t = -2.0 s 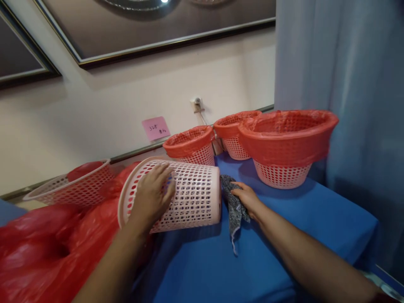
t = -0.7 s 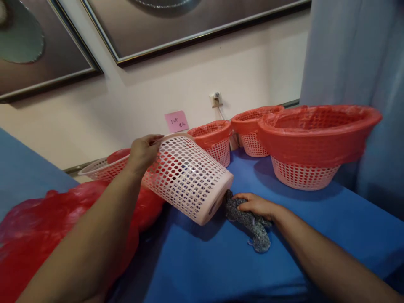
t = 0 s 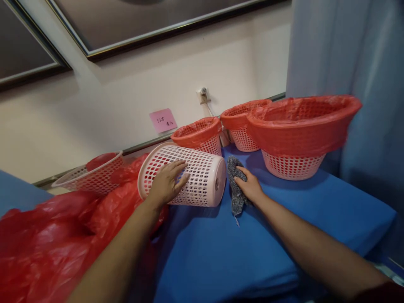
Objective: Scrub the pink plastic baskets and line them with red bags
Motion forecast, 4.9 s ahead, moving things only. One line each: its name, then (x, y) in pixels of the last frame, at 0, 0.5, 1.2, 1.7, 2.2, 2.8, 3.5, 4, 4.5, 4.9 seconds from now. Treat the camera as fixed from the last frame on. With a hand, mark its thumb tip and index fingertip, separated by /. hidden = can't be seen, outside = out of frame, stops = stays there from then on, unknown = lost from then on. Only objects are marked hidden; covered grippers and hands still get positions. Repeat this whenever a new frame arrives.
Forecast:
pink perforated plastic basket: (183, 176) (183, 174) (176, 186) (174, 189) (173, 189) (173, 185) stops
gray scrubbing cloth: (236, 185) (232, 179) (239, 201) (227, 217) (221, 216) (210, 223) (236, 189) (228, 187) (227, 194) (221, 207)
left hand: (190, 175)/(191, 166) (192, 174)/(190, 168) (174, 178)/(171, 182) (174, 181)/(171, 187) (175, 182)/(172, 187) (189, 185)/(194, 171) (193, 181)/(194, 171) (189, 180)/(192, 172) stops
right hand: (233, 178)/(233, 167) (231, 179)/(228, 170) (236, 194)/(232, 182) (225, 208)/(221, 197) (224, 218)/(217, 207) (224, 233)/(210, 224) (232, 189)/(228, 180) (228, 189)/(227, 177) (227, 196)/(222, 186) (226, 210)/(219, 202)

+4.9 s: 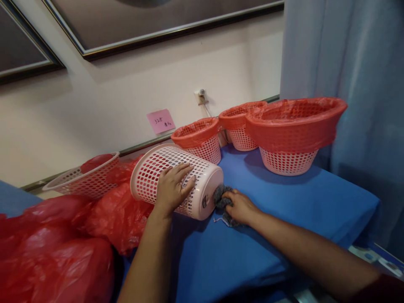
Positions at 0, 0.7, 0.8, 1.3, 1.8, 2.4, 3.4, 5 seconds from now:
gray scrubbing cloth: (223, 203) (228, 198) (224, 190) (222, 224) (228, 189) (220, 201) (223, 211) hidden
left hand: (194, 177)/(195, 169) (194, 177)/(195, 169) (194, 177)/(194, 169) (195, 175)/(196, 167) (195, 176)/(195, 168) (195, 177)/(195, 169) (195, 176)/(195, 167) (206, 182)/(211, 172)
right hand: (228, 206)/(221, 198) (226, 192)/(223, 184) (223, 194)/(221, 183) (219, 221)/(213, 213) (226, 186)/(225, 177) (230, 208)/(224, 203) (220, 201)/(217, 193) unknown

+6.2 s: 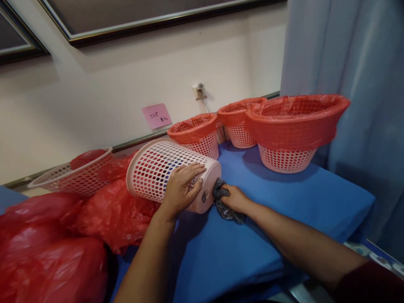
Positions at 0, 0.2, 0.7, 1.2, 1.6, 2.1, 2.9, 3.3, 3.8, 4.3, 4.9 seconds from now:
pink perforated plastic basket: (174, 175) (174, 175) (174, 175) (174, 174) (173, 175) (178, 174) (147, 152) (197, 183) (197, 186) (195, 183) (197, 180)
gray scrubbing cloth: (224, 201) (221, 224) (223, 188) (211, 201) (218, 186) (225, 197) (236, 188) (243, 174) (216, 207) (205, 211) (220, 191)
left hand: (201, 179)/(207, 170) (201, 179)/(207, 170) (201, 180)/(208, 170) (201, 180)/(207, 171) (201, 181)/(207, 172) (149, 163)/(145, 165) (128, 195)/(120, 190) (198, 223)/(198, 229) (201, 249)/(201, 258) (191, 222)/(193, 221) (198, 227)/(201, 223)
right hand: (221, 199)/(216, 192) (218, 220)/(210, 215) (222, 187)/(220, 177) (220, 210)/(211, 205) (223, 194)/(216, 183) (225, 196)/(220, 187) (235, 182)/(233, 175) (244, 182)/(241, 170) (228, 218)/(217, 207) (221, 223)/(207, 221) (234, 202)/(220, 198)

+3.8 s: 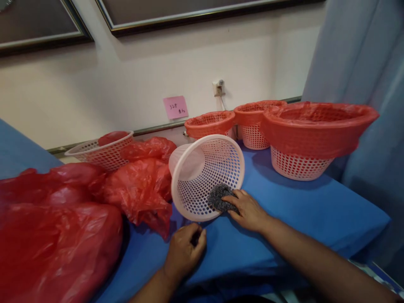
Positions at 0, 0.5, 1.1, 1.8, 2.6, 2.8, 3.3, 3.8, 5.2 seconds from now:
pink perforated plastic basket: (206, 176) (205, 173) (207, 170) (207, 168) (208, 172) (206, 170) (205, 171) (206, 171) (204, 166)
gray scrubbing cloth: (221, 198) (210, 200) (226, 185) (231, 175) (214, 198) (234, 174) (223, 185) (216, 195) (220, 190)
left hand: (204, 232)/(202, 239) (198, 207)/(199, 206) (203, 212)/(206, 209) (206, 209)/(207, 208) (210, 213)/(214, 213) (202, 210)/(204, 207) (208, 213)/(212, 210) (208, 212)/(212, 210) (215, 206)/(220, 203)
right hand: (231, 210)/(222, 198) (223, 213)/(211, 209) (239, 196)/(225, 191) (237, 187)/(232, 176) (226, 213)/(212, 204) (245, 184)/(234, 179) (239, 195)/(225, 189) (232, 206)/(217, 199) (236, 200)/(222, 187)

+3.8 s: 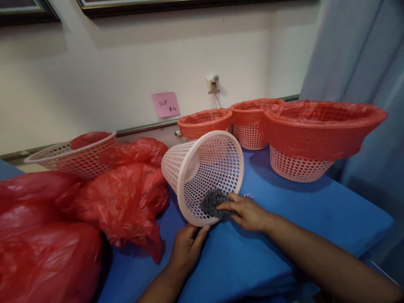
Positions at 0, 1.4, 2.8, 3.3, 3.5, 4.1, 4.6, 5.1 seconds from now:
pink perforated plastic basket: (204, 177) (202, 171) (203, 170) (203, 171) (202, 172) (201, 172) (202, 170) (201, 169)
gray scrubbing cloth: (215, 203) (220, 197) (230, 178) (236, 173) (219, 200) (219, 199) (241, 184) (228, 189)
left hand: (208, 226)/(211, 222) (215, 218)/(220, 213) (202, 212)/(204, 215) (200, 211)/(201, 216) (212, 218)/(217, 217) (212, 219)/(216, 222) (205, 214)/(205, 222) (214, 216)/(215, 222)
right hand: (234, 215)/(217, 208) (237, 207)/(222, 194) (244, 193)/(231, 185) (249, 187)/(237, 178) (236, 215)/(217, 207) (234, 214)/(217, 205) (243, 184)/(239, 170) (232, 209)/(225, 196)

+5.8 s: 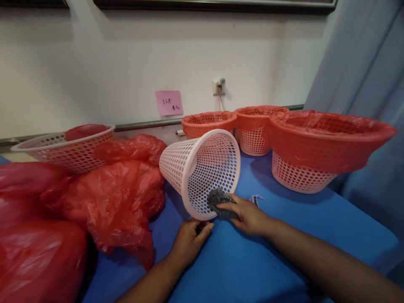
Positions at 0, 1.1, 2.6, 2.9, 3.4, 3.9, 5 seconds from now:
pink perforated plastic basket: (201, 173) (199, 170) (205, 173) (202, 173) (205, 172) (207, 175) (208, 177)
gray scrubbing cloth: (221, 203) (224, 197) (242, 173) (224, 201) (228, 193) (239, 175) (241, 174)
left hand: (212, 224)/(212, 231) (208, 221)/(209, 224) (199, 218)/(196, 230) (209, 222)/(210, 222) (205, 220)/(206, 223) (199, 219)/(198, 230) (201, 223)/(203, 229)
right hand: (234, 220)/(217, 207) (241, 213)/(223, 203) (254, 188)/(241, 177) (242, 217)/(222, 205) (243, 208)/(226, 197) (250, 190)/(237, 180) (250, 191)/(238, 180)

